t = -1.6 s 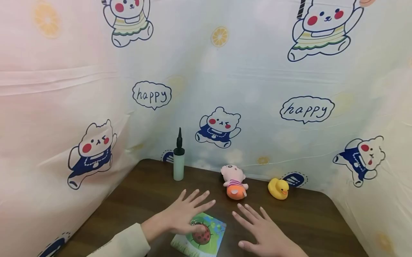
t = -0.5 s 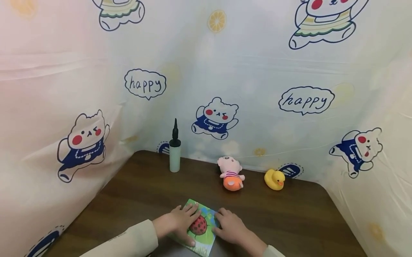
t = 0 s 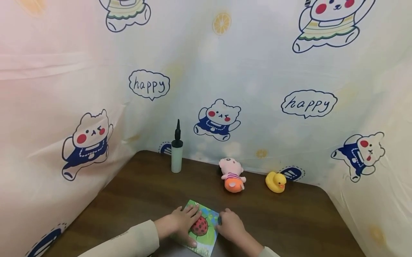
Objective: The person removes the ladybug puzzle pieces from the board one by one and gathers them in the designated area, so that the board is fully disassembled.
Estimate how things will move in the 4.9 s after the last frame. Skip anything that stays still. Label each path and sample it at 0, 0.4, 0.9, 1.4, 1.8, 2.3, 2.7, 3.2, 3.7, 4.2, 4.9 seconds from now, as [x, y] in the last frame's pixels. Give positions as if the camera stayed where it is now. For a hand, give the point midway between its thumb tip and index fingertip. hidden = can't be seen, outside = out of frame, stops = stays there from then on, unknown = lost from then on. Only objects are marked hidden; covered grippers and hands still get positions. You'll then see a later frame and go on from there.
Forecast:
blue and green corner puzzle piece: [214, 218] [214, 218] [214, 218] [214, 218] [214, 218] [214, 218] [214, 218] [216, 218] [216, 217] [218, 209] [265, 218]
right hand: [212, 225] [213, 226] [214, 224] [212, 221] [213, 220] [214, 218] [216, 216] [214, 216] [214, 216] [219, 207] [263, 215]

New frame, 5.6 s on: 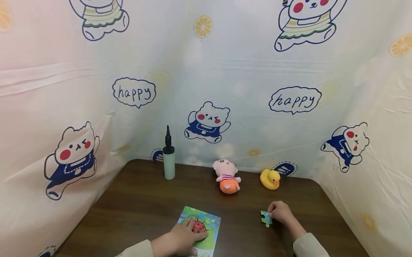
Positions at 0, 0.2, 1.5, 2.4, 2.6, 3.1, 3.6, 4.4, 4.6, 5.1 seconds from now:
blue, green and red edge puzzle piece: [202, 217] [202, 217] [202, 217] [202, 217] [202, 217] [200, 218] [200, 211] [233, 208] [237, 209] [238, 211]
left hand: [198, 246] [198, 245] [188, 232] stops
right hand: [264, 215] [265, 215] [211, 219] [201, 225] [201, 225] [201, 219] [200, 211] [231, 207] [236, 208] [236, 210]

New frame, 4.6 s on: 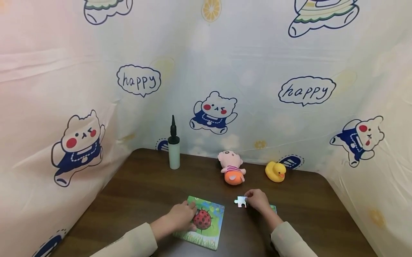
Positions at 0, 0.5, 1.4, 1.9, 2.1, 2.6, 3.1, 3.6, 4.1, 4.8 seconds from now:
ladybug puzzle board: [200, 221] [200, 221] [200, 221] [200, 221] [200, 221] [200, 221] [200, 221] [200, 221] [200, 221] [195, 211]
green corner puzzle piece: [194, 202] [194, 202] [194, 202] [194, 202] [194, 202] [194, 202] [186, 205] [189, 202] [199, 197] [207, 195]
left hand: [191, 220] [191, 222] [183, 218] [181, 218] [180, 218] [176, 219] [176, 218] [176, 215] [175, 212] [182, 211]
right hand: [240, 200] [240, 202] [197, 213] [189, 213] [189, 214] [184, 218] [183, 212] [185, 201] [193, 192] [203, 191]

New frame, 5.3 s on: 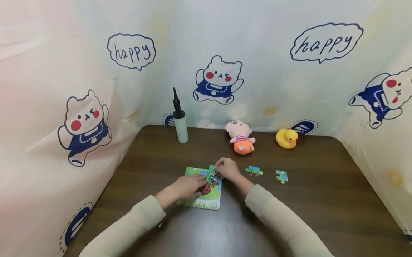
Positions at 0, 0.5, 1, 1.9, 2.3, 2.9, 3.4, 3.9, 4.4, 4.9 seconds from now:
green corner puzzle piece: [213, 173] [212, 173] [210, 171] [227, 173] stops
left hand: [199, 189] [198, 190] [197, 191] [190, 185] unknown
right hand: [209, 169] [208, 170] [207, 166] [224, 169] [223, 169] [199, 177] [196, 187] [204, 200] [205, 194] [206, 194]

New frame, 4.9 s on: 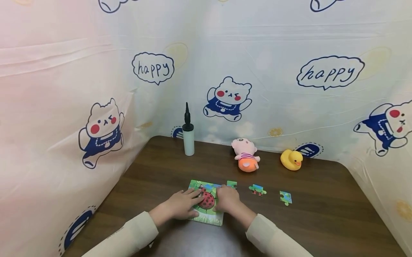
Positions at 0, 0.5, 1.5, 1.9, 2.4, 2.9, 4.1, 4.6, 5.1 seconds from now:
green and red edge puzzle piece: [214, 201] [215, 200] [213, 199] [229, 194] [277, 210] [284, 216] stops
left hand: [196, 207] [198, 208] [200, 213] [200, 212] [200, 209] [198, 207] [187, 203] stops
right hand: [209, 206] [210, 202] [211, 200] [224, 192] [274, 207] [281, 213] [203, 203] [200, 203] [198, 200]

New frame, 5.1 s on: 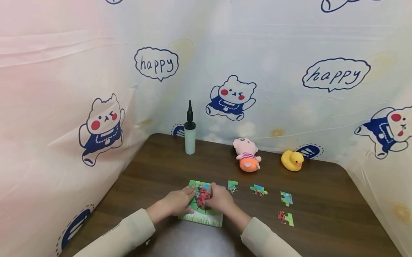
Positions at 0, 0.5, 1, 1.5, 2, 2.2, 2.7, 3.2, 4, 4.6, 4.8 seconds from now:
red black-spotted puzzle piece: [204, 197] [208, 194] [251, 199] [261, 207] [260, 209] [260, 209] [261, 207] [261, 207] [261, 207] [261, 207] hidden
green edge puzzle piece: hidden hidden hidden hidden hidden hidden [187, 201] [187, 201] [188, 200] [201, 186] [219, 190]
right hand: [201, 200] [207, 191] [246, 196] [258, 205] [252, 201] [242, 196] [204, 192] [188, 195] [190, 196] [200, 182] [215, 183]

